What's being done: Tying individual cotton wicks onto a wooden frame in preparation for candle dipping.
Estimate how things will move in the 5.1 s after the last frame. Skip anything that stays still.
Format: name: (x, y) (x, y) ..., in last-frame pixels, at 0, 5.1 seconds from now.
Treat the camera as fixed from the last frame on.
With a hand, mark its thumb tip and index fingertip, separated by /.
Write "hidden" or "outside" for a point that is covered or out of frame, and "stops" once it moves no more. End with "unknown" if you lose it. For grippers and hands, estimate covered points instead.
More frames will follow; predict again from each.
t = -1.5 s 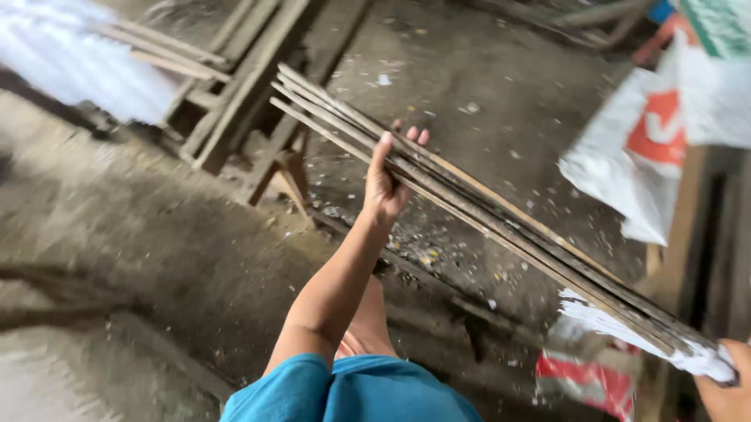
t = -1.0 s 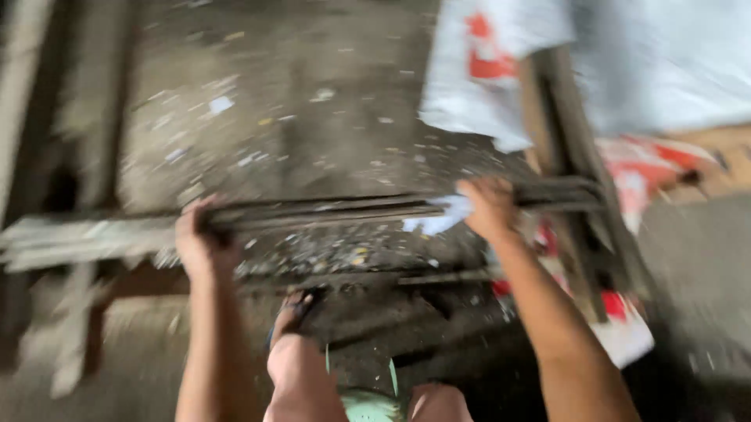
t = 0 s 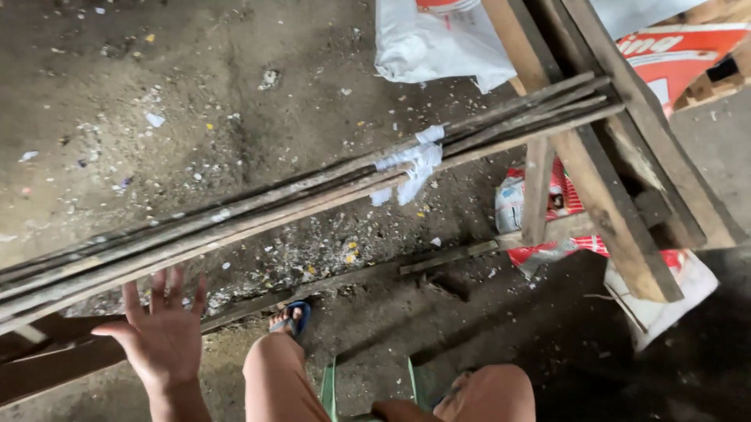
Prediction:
left hand: (94, 330)/(129, 278) (10, 249)/(18, 251)

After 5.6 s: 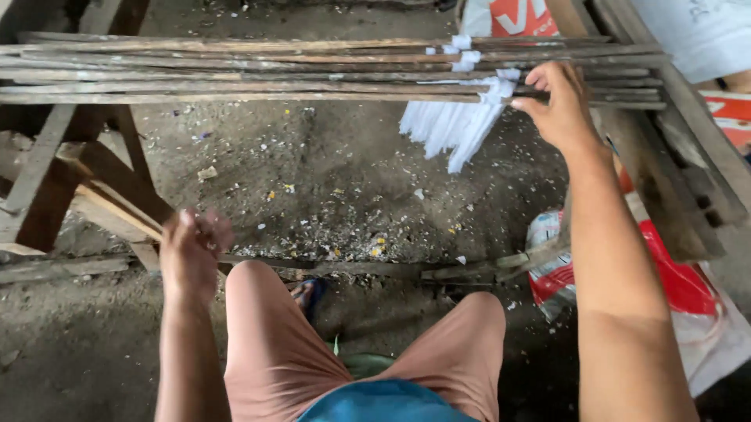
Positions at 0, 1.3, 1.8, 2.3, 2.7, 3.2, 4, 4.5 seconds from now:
long thin wooden stick: (346, 96) hidden (312, 133) (369, 176) (469, 220) (480, 221) (310, 232) (310, 232)
bunch of white cotton wicks: (479, 127) (540, 10) (484, 192) (522, 191) (481, 245) (453, 233) (325, 257) (304, 247)
left hand: (183, 207)/(206, 213) (150, 25)/outside (506, 149)/(503, 108) (541, 197)/(532, 149) (536, 242)/(525, 184) (472, 226)/(464, 225) (327, 252)/(331, 256) (315, 243)/(315, 232)
right hand: (517, 105)/(526, 88) outside unknown

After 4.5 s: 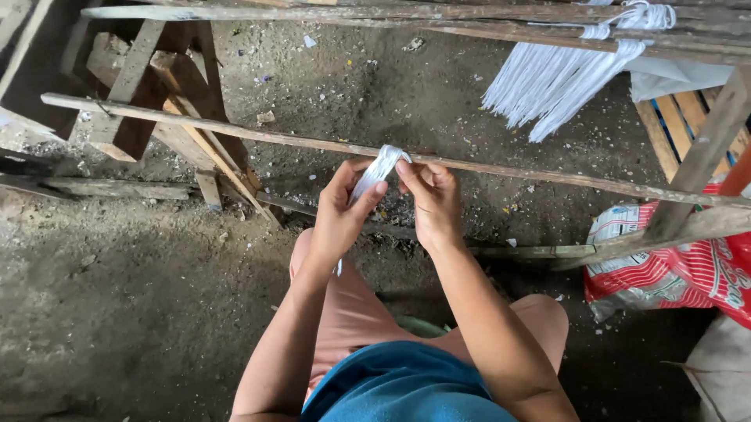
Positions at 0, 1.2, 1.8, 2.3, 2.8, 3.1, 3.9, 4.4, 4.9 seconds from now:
bunch of white cotton wicks: (366, 188) (386, 179) (385, 189) (394, 183) (402, 189) (386, 187) (388, 193) (400, 195) (392, 185)
left hand: (380, 185)/(379, 175) (384, 180)/(393, 181) (380, 186)/(384, 184) (379, 206)/(384, 210) (413, 184)/(412, 182) (391, 165)/(400, 172) (403, 180)/(406, 184) (413, 194)/(416, 192) (409, 188)/(408, 193)
right hand: (398, 164)/(399, 163) (436, 172)/(434, 162) (404, 175)/(405, 177) (394, 186)/(392, 185) (418, 199)/(410, 197) (455, 182)/(443, 183) (430, 180)/(426, 178) (425, 184)/(424, 178) (442, 184)/(440, 168)

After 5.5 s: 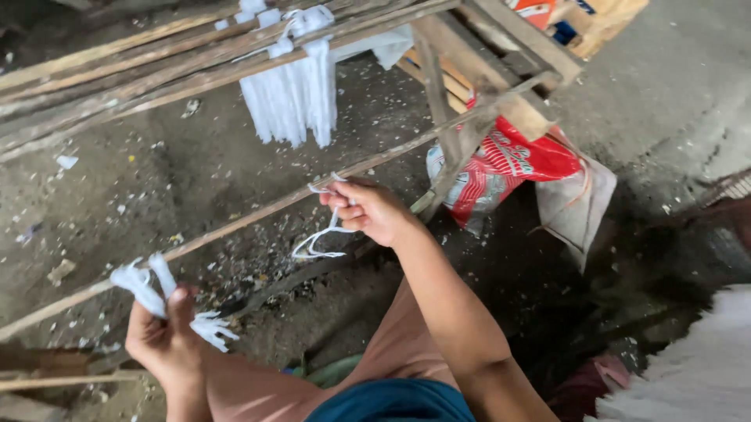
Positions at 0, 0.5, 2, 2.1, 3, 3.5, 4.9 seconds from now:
bunch of white cotton wicks: (158, 299) (156, 300) (184, 286) (181, 293) (179, 288) (162, 300) (185, 290)
left hand: (178, 289)/(181, 291) (180, 291)/(175, 287) (184, 284)/(196, 283) (185, 285)/(194, 283) (180, 291)/(189, 286) (176, 297)/(177, 285) (194, 290)/(200, 290)
right hand: (334, 185)/(325, 199) (455, 129)/(457, 139) (200, 256)/(195, 254) (215, 251)/(212, 250) (196, 270)/(191, 261) (316, 188)/(296, 202) (225, 277)/(216, 265)

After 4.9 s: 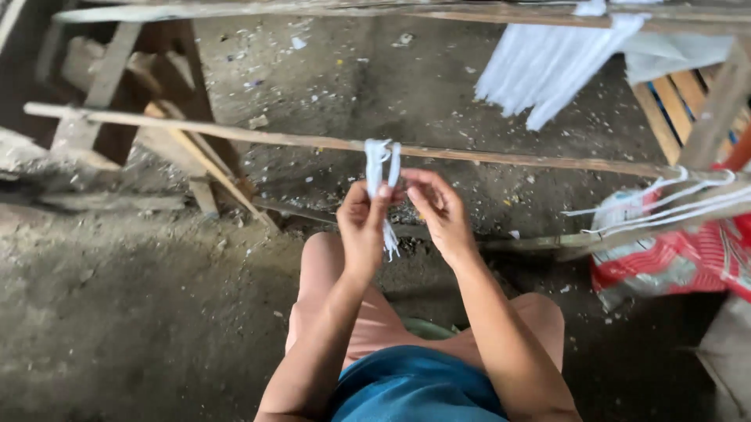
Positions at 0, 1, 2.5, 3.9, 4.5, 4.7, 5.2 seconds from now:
bunch of white cotton wicks: (380, 182) (345, 176) (346, 180) (349, 173) (350, 171) (342, 172) (352, 176)
left hand: (387, 186)/(389, 189) (352, 174)/(361, 174) (342, 173)/(350, 174) (341, 177)/(353, 177) (350, 177)/(355, 173) (345, 171)/(355, 174) (355, 178)/(359, 181)
right hand: (404, 191)/(402, 177) (586, 169)/(555, 180) (408, 161)/(405, 159) (375, 164)/(373, 163) (376, 161)/(374, 160) (376, 161)/(375, 160) (363, 171)/(363, 169)

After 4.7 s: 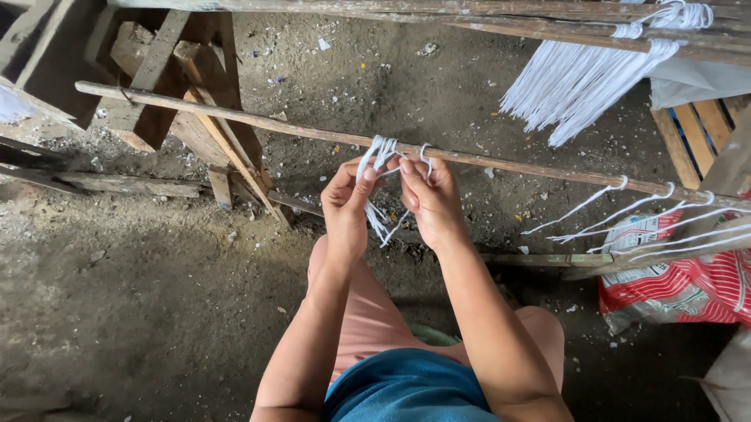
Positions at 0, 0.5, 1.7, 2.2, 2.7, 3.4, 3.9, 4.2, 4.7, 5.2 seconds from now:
bunch of white cotton wicks: (371, 170) (379, 174) (379, 175) (363, 175) (363, 176) (368, 172) (368, 173) (369, 173) (366, 177) (341, 166)
left hand: (374, 169)/(382, 173) (382, 177)/(385, 180) (392, 192)/(392, 197) (373, 176)/(377, 188) (374, 183)/(375, 191) (371, 178)/(383, 198) (374, 178)/(391, 190) (374, 181)/(388, 198) (360, 176)/(377, 176) (330, 160)/(337, 164)
right hand: (402, 161)/(401, 161) (389, 171)/(389, 168) (406, 160)/(405, 154) (505, 171)/(473, 176) (541, 183)/(493, 196) (389, 163)/(392, 160) (430, 158)/(407, 174) (477, 162)/(440, 175) (390, 249)/(396, 255) (384, 156)/(375, 150)

